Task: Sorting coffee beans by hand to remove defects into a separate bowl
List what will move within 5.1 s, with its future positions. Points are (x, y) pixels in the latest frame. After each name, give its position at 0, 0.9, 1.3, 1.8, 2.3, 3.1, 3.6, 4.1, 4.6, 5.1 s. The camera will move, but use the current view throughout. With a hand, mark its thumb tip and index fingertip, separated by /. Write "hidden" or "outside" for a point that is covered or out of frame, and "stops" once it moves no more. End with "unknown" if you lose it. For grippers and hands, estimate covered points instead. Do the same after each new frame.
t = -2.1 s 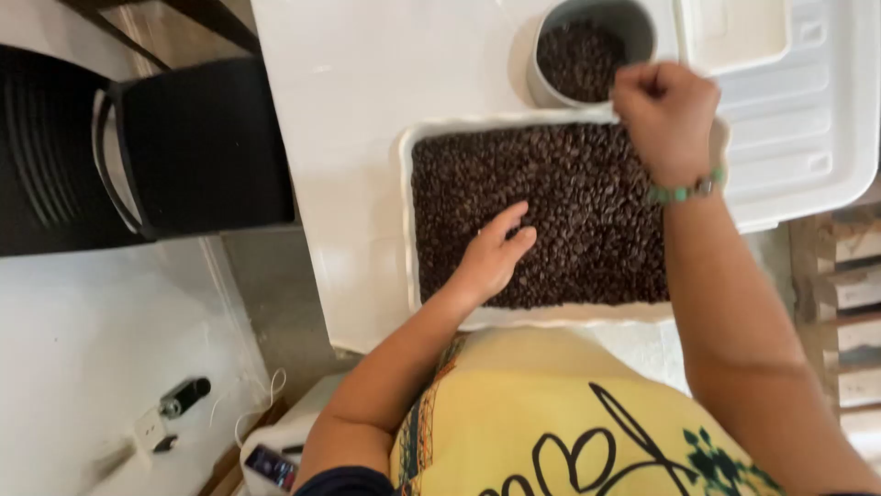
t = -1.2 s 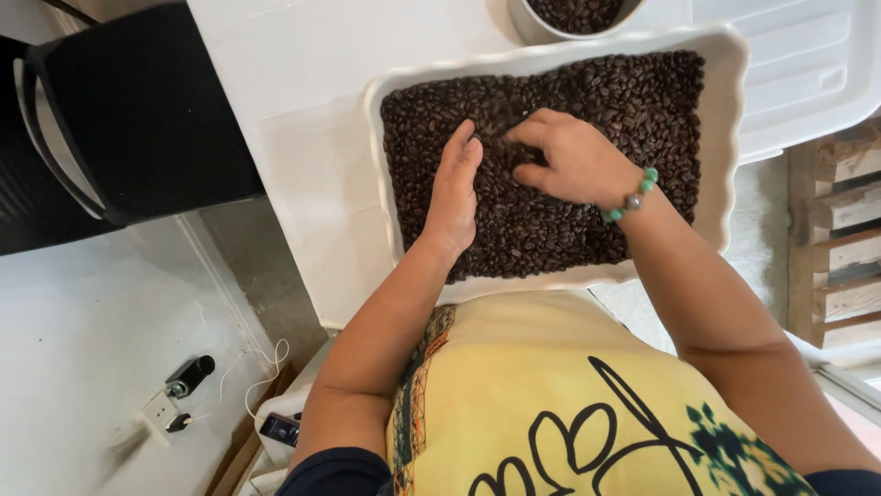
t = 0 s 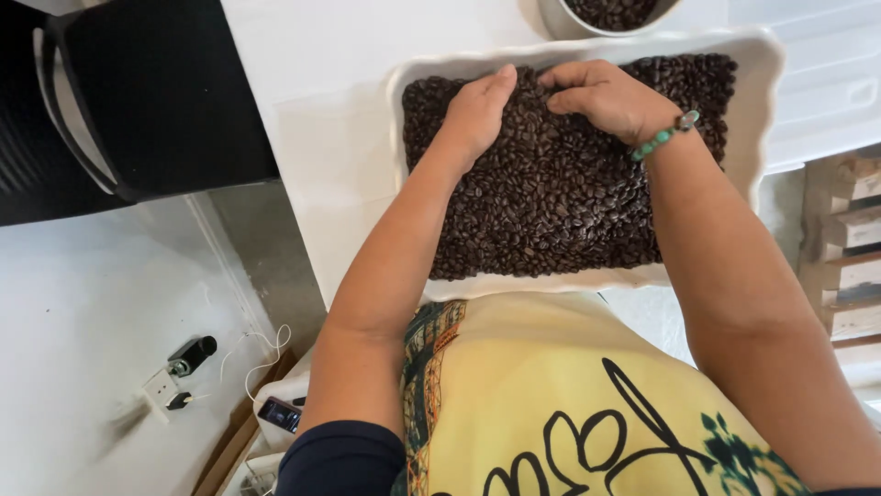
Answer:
dark roasted coffee bean: hidden hidden hidden hidden (568, 133) (606, 150) hidden hidden hidden hidden
left hand: (513, 68)/(511, 71) (558, 220)/(569, 161) (558, 222)/(564, 179) (488, 163)/(475, 124) (487, 167)/(477, 129) (484, 169)/(475, 127) (489, 166)/(477, 124) (491, 166)/(481, 123) stops
right hand: (549, 103)/(537, 81) (582, 210)/(567, 160) (582, 207)/(579, 165) (581, 137)/(578, 121) (574, 132)/(573, 127) (607, 143)/(603, 137) (639, 63)/(661, 47) unknown

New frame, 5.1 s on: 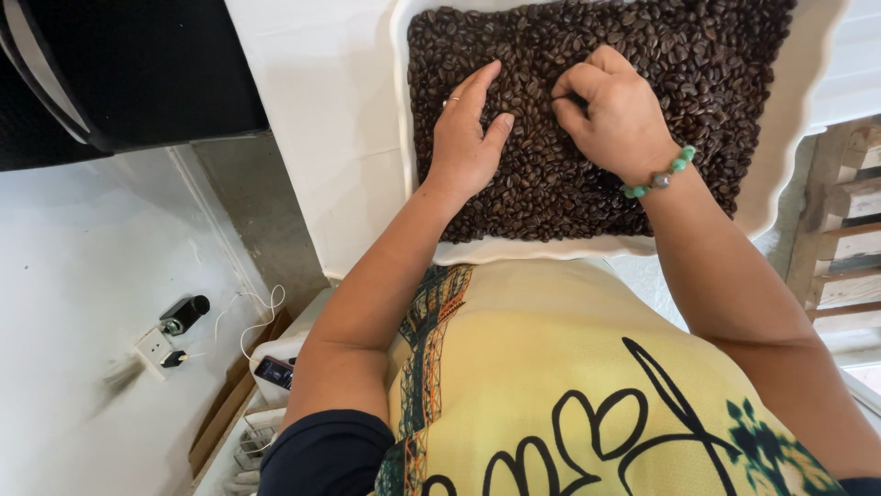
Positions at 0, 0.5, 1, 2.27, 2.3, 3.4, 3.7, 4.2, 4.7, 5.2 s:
dark roasted coffee bean: (555, 98) (607, 109) outside hidden hidden hidden hidden hidden hidden hidden
left hand: (506, 115)/(497, 63) (507, 113)/(497, 63) (510, 114)/(500, 58) (585, 75)/(552, 40) (587, 70)/(553, 42) (538, 44)/outside (547, 8)/(554, 22) (578, 31)/(575, 37) (570, 176)/(585, 110) (538, 122)/(535, 74)
right hand: (562, 99)/(561, 94) (609, 99)/(608, 100) outside (579, 61)/(593, 23) (578, 66)/(590, 28) (708, 48)/(710, 3) (637, 30)/(616, 4) (613, 51)/(595, 54) (573, 177)/(578, 124) (628, 146)/(629, 98)

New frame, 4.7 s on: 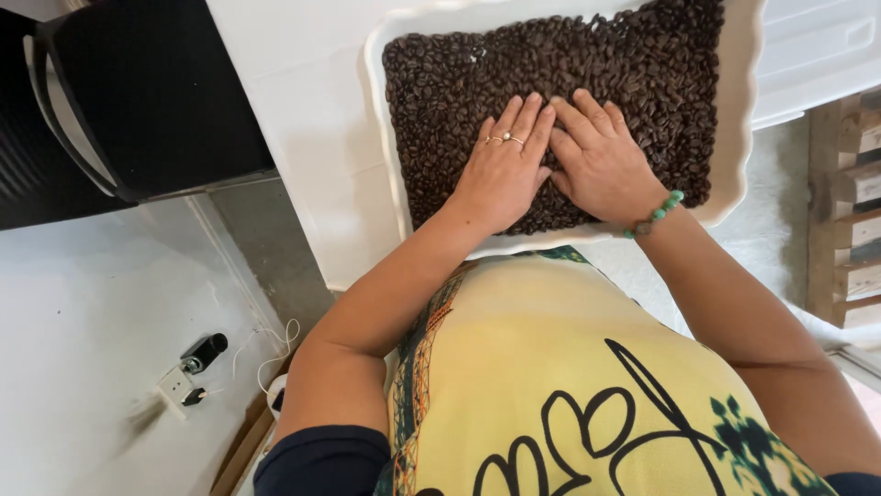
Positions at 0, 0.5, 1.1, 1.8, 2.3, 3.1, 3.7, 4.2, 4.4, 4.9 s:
left hand: (547, 171)/(550, 109) (506, 121)/(499, 81) (480, 70)/(482, 73) (495, 67)/(497, 73) (510, 66)/(517, 72) (503, 68)/(519, 74) (491, 74)/(514, 75) (504, 123)/(499, 99) (501, 143)/(496, 116) (499, 150)/(493, 122)
right hand: (549, 172)/(546, 122) (592, 135)/(586, 93) (594, 106)/(601, 64) (584, 96)/(578, 65) (588, 115)/(572, 77) (562, 112)/(559, 103) (636, 8)/(623, 39) unknown

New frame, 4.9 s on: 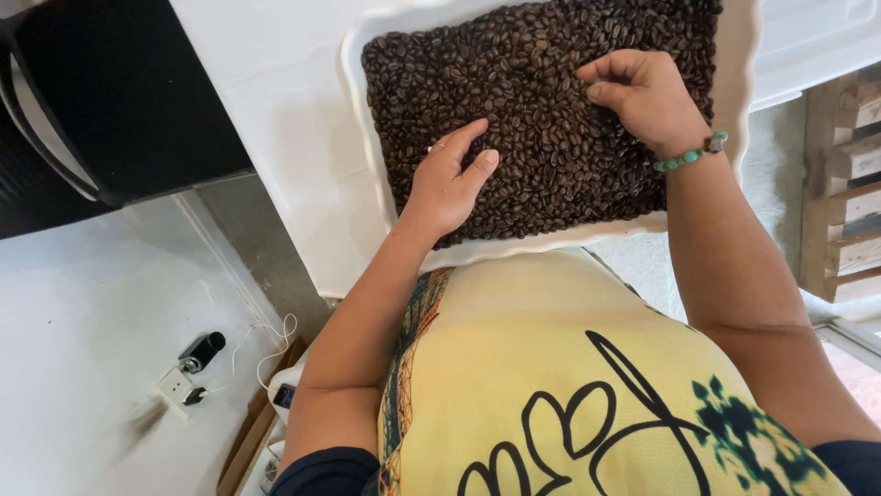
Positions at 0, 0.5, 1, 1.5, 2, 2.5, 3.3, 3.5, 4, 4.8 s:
left hand: (492, 153)/(485, 122) (531, 218)/(530, 158) (500, 168)/(524, 135) (480, 86)/(472, 48) (484, 45)/(489, 40) (483, 50)/(485, 29) (490, 15)/(499, 13) (486, 21)/(493, 17) (509, 35)/(508, 33) (533, 182)/(532, 112)
right hand: (589, 91)/(580, 80) (544, 199)/(539, 136) (572, 143)/(569, 110) (592, 94)/(587, 62) (545, 120)/(532, 68) (613, 48)/(597, 9) (562, 68)/(538, 44) (573, 75)/(558, 31) (542, 98)/(539, 84) (554, 165)/(554, 120)

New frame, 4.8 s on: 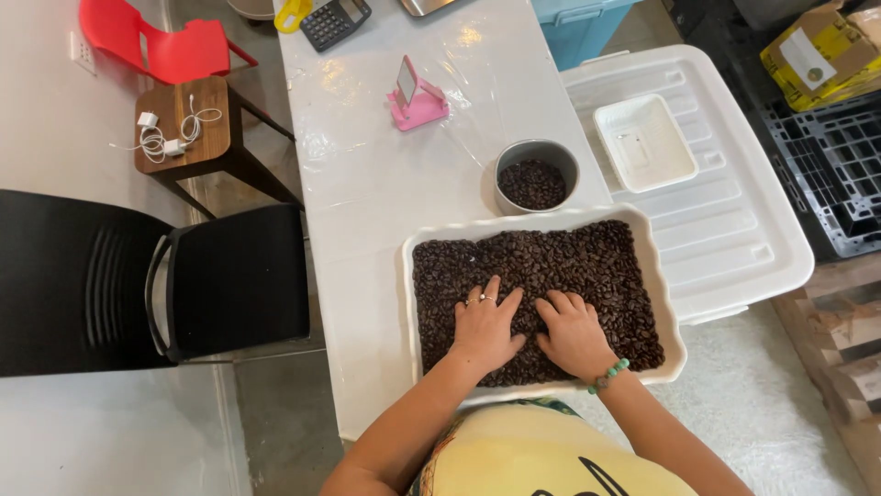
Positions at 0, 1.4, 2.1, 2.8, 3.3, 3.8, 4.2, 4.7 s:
left hand: (521, 338)/(517, 291) (500, 306)/(505, 295) (530, 320)/(530, 304) (514, 310)/(535, 291) (501, 317)/(493, 293) (492, 307)/(467, 285) (501, 315)/(483, 288) (511, 313)/(505, 290)
right hand: (541, 336)/(537, 303) (550, 307)/(540, 301) (548, 308)/(544, 300) (544, 300)/(545, 300) (588, 304)/(597, 279) (576, 311)/(599, 278) (562, 318)/(562, 284) (545, 320)/(532, 305)

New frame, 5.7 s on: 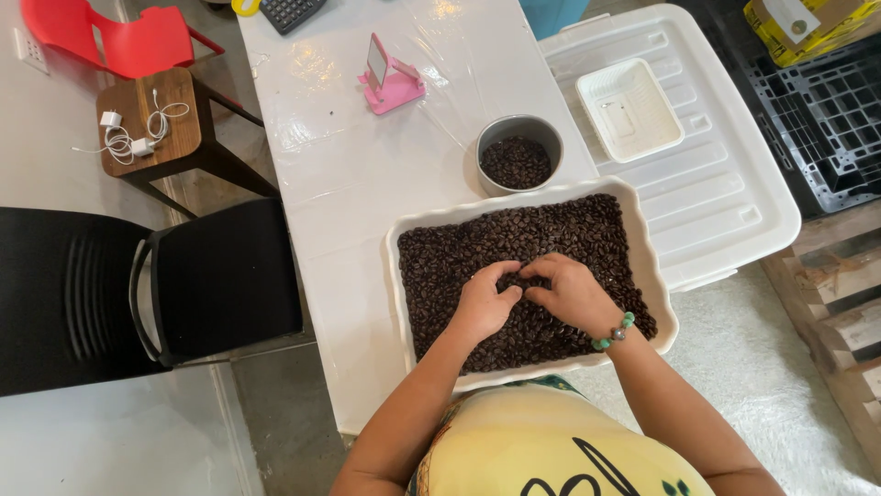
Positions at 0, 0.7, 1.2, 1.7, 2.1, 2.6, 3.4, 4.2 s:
handful of roasted coffee beans: hidden hidden (469, 247) (483, 261) (499, 252) (511, 263) (517, 258) hidden
handful of roasted coffee beans: hidden hidden (485, 242) (498, 259) (532, 249) (556, 259) (564, 257) hidden
left hand: (518, 286)/(517, 264) (496, 267)/(490, 244) (480, 255)/(461, 236) (491, 264)/(486, 247) (505, 265)/(507, 249) (485, 231)/(522, 239) (483, 222)/(528, 231) (529, 270)/(521, 253)
right hand: (530, 289)/(522, 274) (493, 247)/(486, 225) (476, 257)/(484, 228) (505, 268)/(481, 251) (522, 268)/(516, 248) (592, 228)/(549, 237) (606, 225)/(557, 228) (531, 272)/(527, 252)

